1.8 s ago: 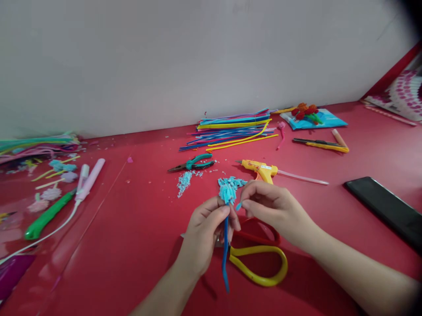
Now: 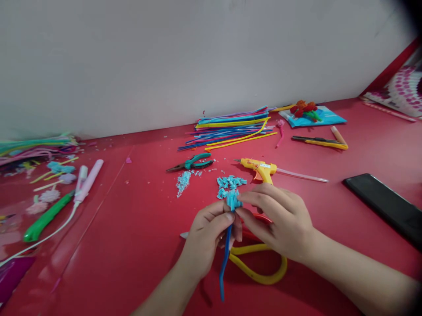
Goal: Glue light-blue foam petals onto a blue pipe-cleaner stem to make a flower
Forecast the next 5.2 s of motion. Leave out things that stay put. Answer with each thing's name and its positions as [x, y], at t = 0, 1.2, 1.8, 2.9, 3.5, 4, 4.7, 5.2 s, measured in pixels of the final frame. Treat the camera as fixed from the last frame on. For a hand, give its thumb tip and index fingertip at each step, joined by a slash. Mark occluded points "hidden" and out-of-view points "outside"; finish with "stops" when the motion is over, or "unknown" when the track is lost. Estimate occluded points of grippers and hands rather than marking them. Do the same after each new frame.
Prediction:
light-blue foam flower on blue pipe-cleaner stem: [230, 225] [230, 224] [230, 224] [226, 210] [218, 210] [214, 212] [210, 212] [210, 212]
yellow hot glue gun: [261, 169] [261, 169] [261, 169] [261, 169] [258, 169] [251, 156] [263, 196] [259, 200]
left hand: [233, 216]/[236, 226] [233, 215]/[236, 227] [233, 215]/[237, 225] [224, 200]/[230, 201] [217, 196]/[219, 200] [212, 196]/[218, 200] [208, 193]/[213, 199] [207, 193]/[212, 199]
right hand: [245, 213]/[240, 204] [245, 213]/[239, 202] [243, 214]/[238, 203] [229, 221]/[234, 235] [255, 178]/[271, 189] [257, 167]/[257, 173] [251, 208]/[247, 207] [247, 213]/[248, 214]

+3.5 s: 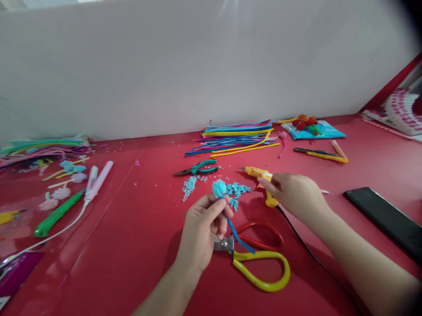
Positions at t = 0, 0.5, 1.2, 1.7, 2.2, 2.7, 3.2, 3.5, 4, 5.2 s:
light-blue foam flower on blue pipe-cleaner stem: [226, 213] [221, 215] [217, 215] [217, 215] [217, 215] [217, 215] [212, 209] [212, 209] [216, 216] [229, 218]
yellow hot glue gun: [263, 176] [257, 164] [271, 201] [268, 205] [268, 204] [268, 205] [271, 200] [267, 175] stops
left hand: [225, 201]/[226, 204] [220, 199]/[225, 204] [216, 197]/[220, 202] [215, 197]/[219, 202] [216, 196]/[220, 201] [215, 196]/[219, 203] [210, 194]/[214, 198] [210, 194]/[215, 198] [215, 198]/[220, 202] [230, 204]/[235, 209]
right hand: [259, 185]/[274, 197] [261, 175]/[261, 181] [257, 213]/[253, 212] [253, 217]/[254, 218] [253, 216]/[254, 220] [252, 215]/[255, 221] [254, 209]/[255, 213] [260, 191]/[257, 187] [265, 182]/[277, 192] [243, 201]/[241, 201]

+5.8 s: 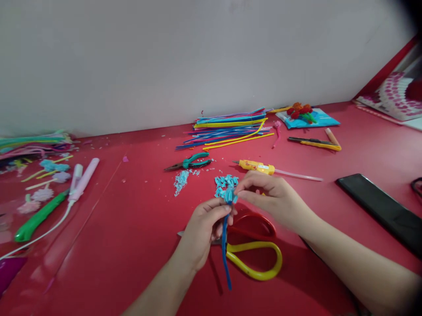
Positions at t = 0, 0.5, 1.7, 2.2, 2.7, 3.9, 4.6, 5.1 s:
right hand: [240, 193]/[237, 198] [243, 197]/[240, 193] [238, 203]/[235, 196] [242, 203]/[236, 197] [241, 203]/[234, 195] [236, 200]/[230, 193] stops

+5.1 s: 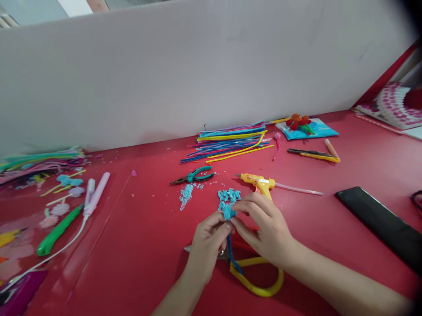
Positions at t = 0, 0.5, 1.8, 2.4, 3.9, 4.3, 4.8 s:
light-blue foam flower on blue pipe-cleaner stem: [228, 232] [219, 222] [214, 223] [215, 224] [211, 222] [215, 225] [216, 226]
yellow hot glue gun: [260, 183] [260, 183] [256, 216] [255, 216] [257, 182] stops
left hand: [230, 222]/[232, 227] [217, 209]/[223, 213] [209, 209]/[214, 213] [211, 210]/[215, 215] [206, 207]/[211, 209] [209, 210]/[214, 213] [211, 210]/[217, 214]
right hand: [238, 220]/[233, 212] [250, 199]/[258, 208] [243, 229]/[241, 220] [243, 227]/[245, 225] [257, 192]/[259, 193] [256, 188]/[267, 198] [228, 215]/[226, 217]

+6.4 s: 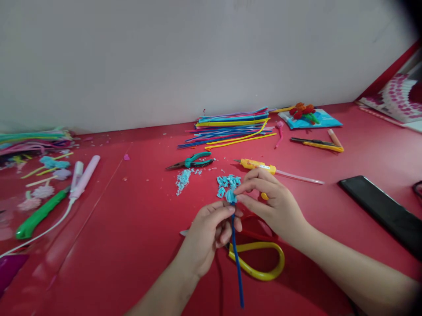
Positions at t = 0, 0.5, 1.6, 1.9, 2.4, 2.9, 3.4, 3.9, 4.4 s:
light-blue foam flower on blue pipe-cleaner stem: [233, 223] [233, 223] [232, 223] [232, 222] [232, 222] [231, 221] [232, 220] [231, 217] [230, 208]
left hand: [234, 208]/[241, 216] [233, 208]/[237, 219] [233, 207]/[240, 217] [233, 207]/[240, 218] [232, 208]/[240, 218] [232, 207]/[238, 217] [232, 206]/[238, 213] [230, 214]/[241, 220] [228, 207]/[229, 213]
right hand: [241, 195]/[236, 195] [241, 202]/[235, 195] [243, 200]/[237, 195] [243, 199]/[238, 197] [242, 199]/[237, 198] [244, 198]/[238, 196] [251, 199]/[244, 195] [239, 212]/[230, 214] [235, 222]/[233, 225]

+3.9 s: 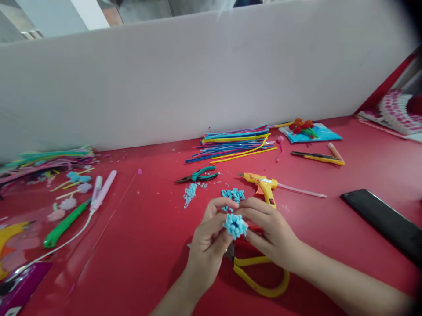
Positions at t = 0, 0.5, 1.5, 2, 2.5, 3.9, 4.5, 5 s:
light-blue foam flower on blue pipe-cleaner stem: [235, 228] [234, 220] [223, 223] [221, 222] [220, 221] [217, 220] [213, 217] [219, 219]
yellow hot glue gun: [263, 184] [263, 184] [261, 168] [267, 188] [263, 202] [258, 206] [265, 186] [263, 179]
left hand: [234, 226]/[244, 231] [232, 219]/[233, 225] [221, 210]/[218, 216] [217, 206]/[217, 210] [216, 205]/[216, 210] [213, 204]/[212, 210] [208, 201]/[209, 205] [215, 205]/[215, 209]
right hand: [242, 224]/[234, 225] [239, 234]/[237, 236] [260, 182]/[260, 183] [264, 206]/[256, 210] [258, 214]/[244, 211] [250, 220]/[239, 216] [257, 195]/[259, 206] [264, 187]/[274, 195]

